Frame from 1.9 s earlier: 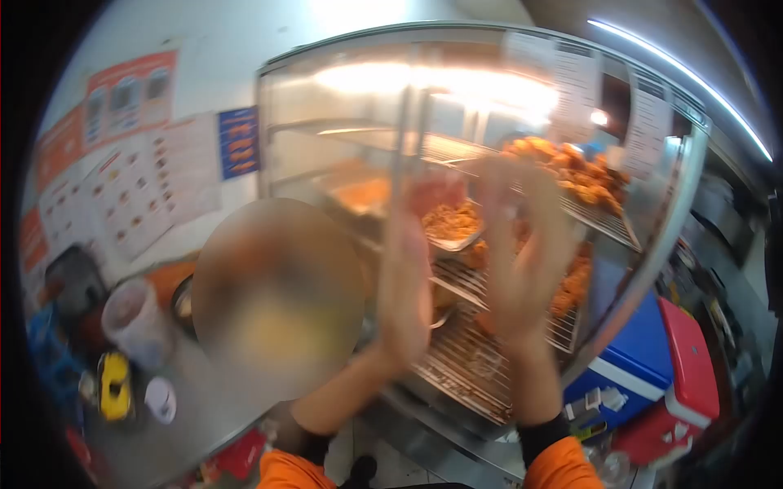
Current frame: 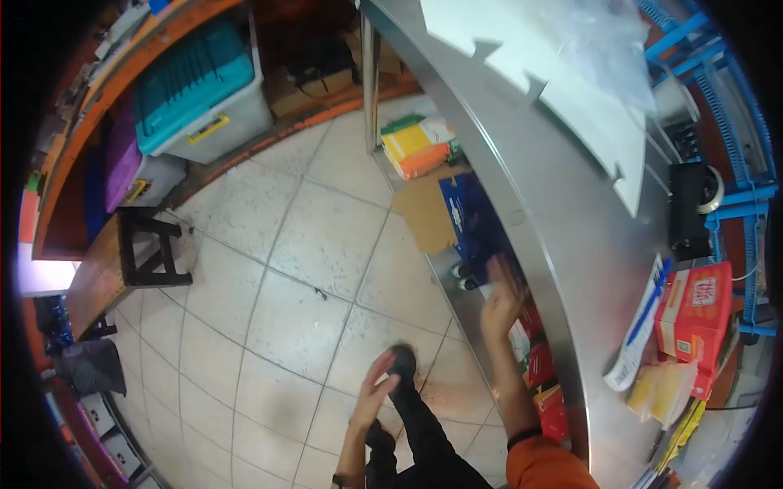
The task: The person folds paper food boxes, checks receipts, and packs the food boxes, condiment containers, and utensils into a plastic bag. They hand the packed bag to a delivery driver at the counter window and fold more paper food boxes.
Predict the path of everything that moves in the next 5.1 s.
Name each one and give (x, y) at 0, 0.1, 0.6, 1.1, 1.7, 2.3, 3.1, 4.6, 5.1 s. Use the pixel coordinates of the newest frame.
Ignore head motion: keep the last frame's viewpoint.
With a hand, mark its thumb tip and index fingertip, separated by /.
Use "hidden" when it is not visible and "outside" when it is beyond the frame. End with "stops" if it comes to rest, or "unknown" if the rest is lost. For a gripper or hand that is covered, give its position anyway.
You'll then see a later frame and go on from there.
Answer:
blue paper food box: (480, 232) (430, 269) outside hidden hidden hidden hidden hidden hidden
left hand: (394, 376)/(387, 356) (405, 372)/(395, 353) outside/(289, 475) outside unknown
right hand: (492, 299)/(491, 276) (435, 360)/(429, 330) outside unknown

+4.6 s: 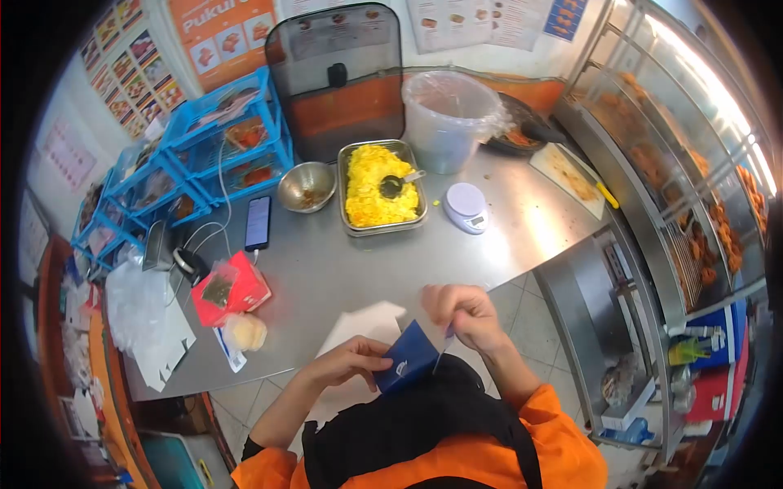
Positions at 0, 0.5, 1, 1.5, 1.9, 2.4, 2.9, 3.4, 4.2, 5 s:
blue paper food box: (398, 355) (414, 344) (374, 307) (330, 276) (319, 284) stops
unfolded red paper food box: hidden hidden hidden hidden hidden hidden hidden hidden (214, 467) (151, 442)
left hand: (391, 360)/(405, 361) (390, 344)/(397, 338) (384, 322)/(379, 298) (306, 320)/(322, 304) (432, 405)/(414, 411) (483, 428)/(472, 439) (474, 428)/(464, 439) (436, 438)/(421, 440) (225, 474)/(218, 487) (180, 479)/(171, 473)
right hand: (436, 318)/(423, 323) (408, 343)/(412, 329) (397, 355)/(410, 347) (468, 362)/(467, 354) (465, 317)/(466, 317) (453, 289)/(456, 286) (453, 292)/(455, 289) (454, 335)/(454, 327) (231, 465)/(220, 451) (131, 451)/(144, 456)

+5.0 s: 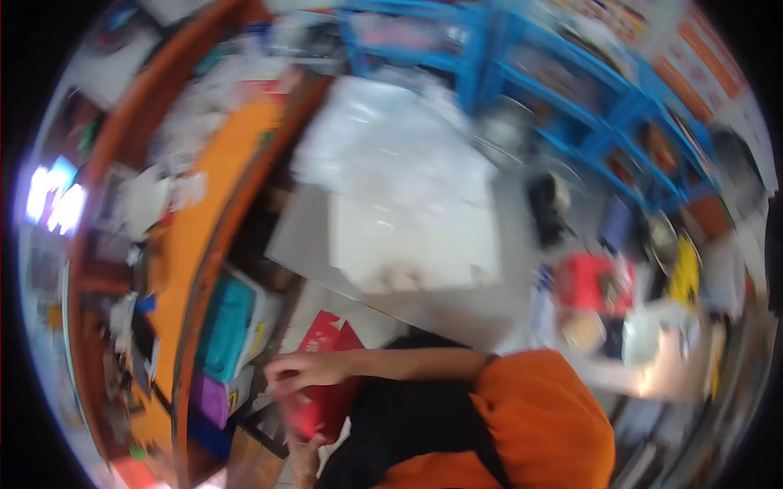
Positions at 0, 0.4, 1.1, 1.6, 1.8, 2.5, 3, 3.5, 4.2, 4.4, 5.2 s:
unfolded red paper food box: (321, 379) (279, 331) (197, 335) (164, 375) (126, 386) (159, 317) (178, 179) (188, 209) stops
clear plastic bag: hidden hidden hidden hidden hidden hidden (399, 153) (376, 130) (315, 123) (284, 191) hidden
left hand: (326, 434)/(292, 405) (260, 389)/(265, 381) (177, 376)/(179, 373) (159, 350)/(167, 351) (151, 338)/(157, 338) (124, 310)/(125, 301) (153, 197)/(133, 201) (386, 189)/(377, 131) (256, 208)/(248, 183) (323, 246)/(335, 190) (235, 348)/(240, 342)
right hand: (275, 394)/(288, 396) (232, 382)/(229, 377) (140, 340)/(140, 339) (124, 337)/(122, 335) (94, 330)/(97, 332) (156, 276)/(135, 279) (392, 199)/(394, 196) (393, 171)/(396, 165) (477, 43)/(493, 29) (298, 174)/(294, 146) (251, 344)/(250, 337)

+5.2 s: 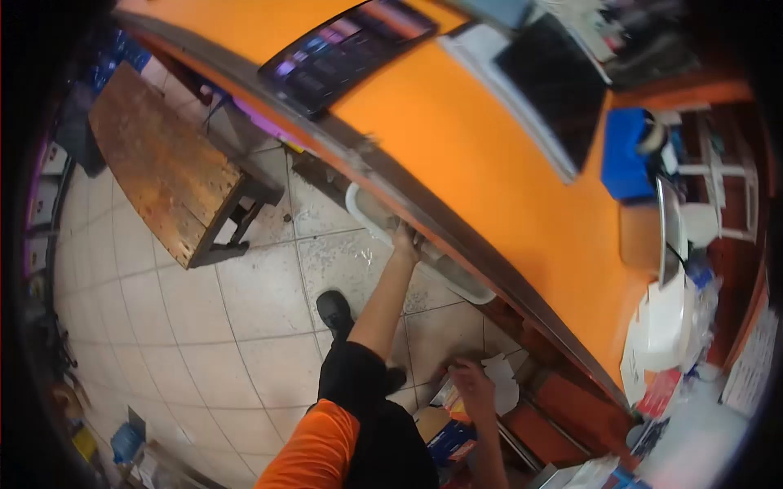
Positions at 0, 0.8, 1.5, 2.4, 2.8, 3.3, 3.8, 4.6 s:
teal storage bin lid: hidden (509, 134) (524, 139) (454, 231) stops
red tote bag: hidden (411, 117) (460, 97) (337, 363) outside outside outside outside
left hand: (402, 209)/(405, 207) (484, 291)/(468, 227) (447, 276)/(464, 245) (340, 371)/(343, 356) outside/(357, 455) outside outside outside
right hand: (454, 374)/(459, 359) (482, 206)/(493, 197) (484, 107)/(486, 103) (358, 446)/(371, 411) outside outside outside outside

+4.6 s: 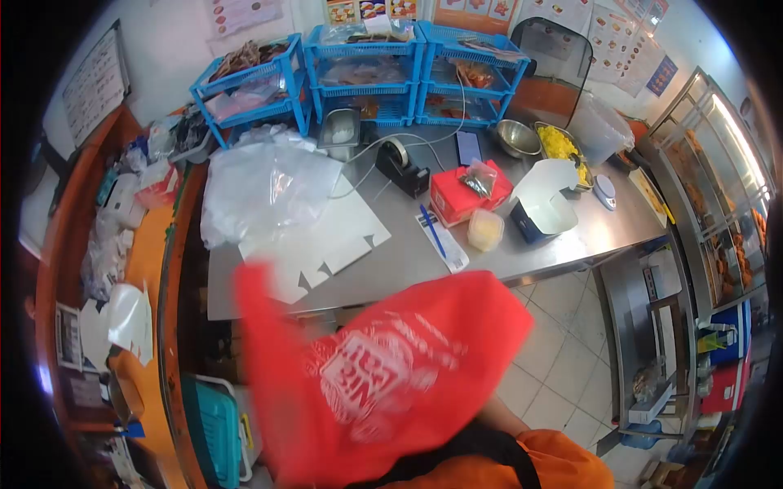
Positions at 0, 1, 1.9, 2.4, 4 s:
red tote bag: (385, 367) (334, 267) (297, 232) stops
closed red food box: (469, 192) (469, 192) (478, 182) (485, 178) (485, 178)
white order receipt: (443, 240) (443, 240) (443, 240) (373, 208) (492, 188)
left hand: (307, 356)/(299, 329) (282, 257)/(280, 225) (420, 212)/(416, 199) (369, 204)/(365, 193) (469, 201)/(454, 180)
right hand: (440, 336)/(425, 317) (409, 248)/(378, 208) (450, 194)/(450, 171) (400, 179)/(411, 174) (417, 170)/(422, 172)

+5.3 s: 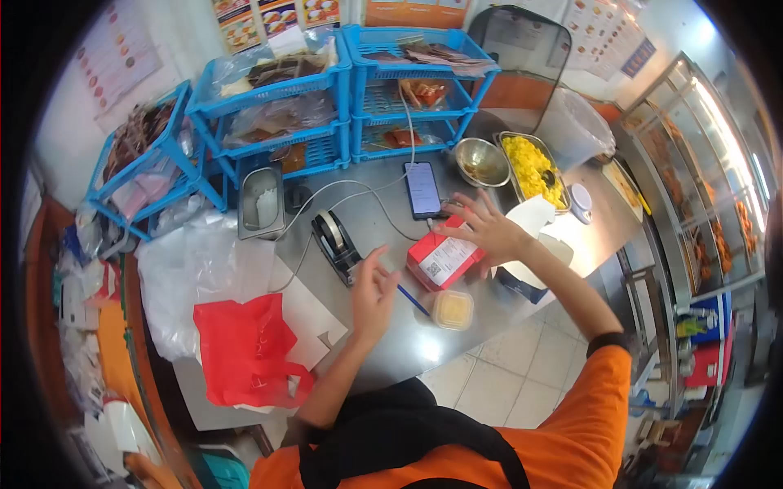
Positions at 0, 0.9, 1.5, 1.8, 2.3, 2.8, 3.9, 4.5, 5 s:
red tote bag: (247, 351) (292, 354) (268, 399) (269, 392) (289, 373) (294, 383) (287, 378) (272, 383) (273, 388)
closed red food box: (445, 254) (410, 221) (287, 397) (293, 401) (332, 377) (294, 386) (264, 396) (270, 386) (280, 390)
white order receipt: (448, 257) (405, 233) (290, 406) (285, 410) (337, 384) (299, 396) (259, 400) (270, 378) (280, 382)
left hand: (397, 274)/(380, 251) (256, 391)/(226, 360) (282, 427)/(232, 386) (274, 429)/(227, 393) (311, 377)/(268, 336) (272, 394)/(229, 360) (271, 415)/(220, 382) (211, 422)/(195, 380) (219, 420)/(194, 384)
right hand: (483, 270)/(439, 226) (444, 247)/(385, 220) (320, 411)/(267, 389) (315, 410)/(263, 396) (345, 347)/(350, 347) (328, 363)/(327, 340) (260, 402)/(251, 396) (332, 323)/(335, 298) (453, 203)/(456, 190)

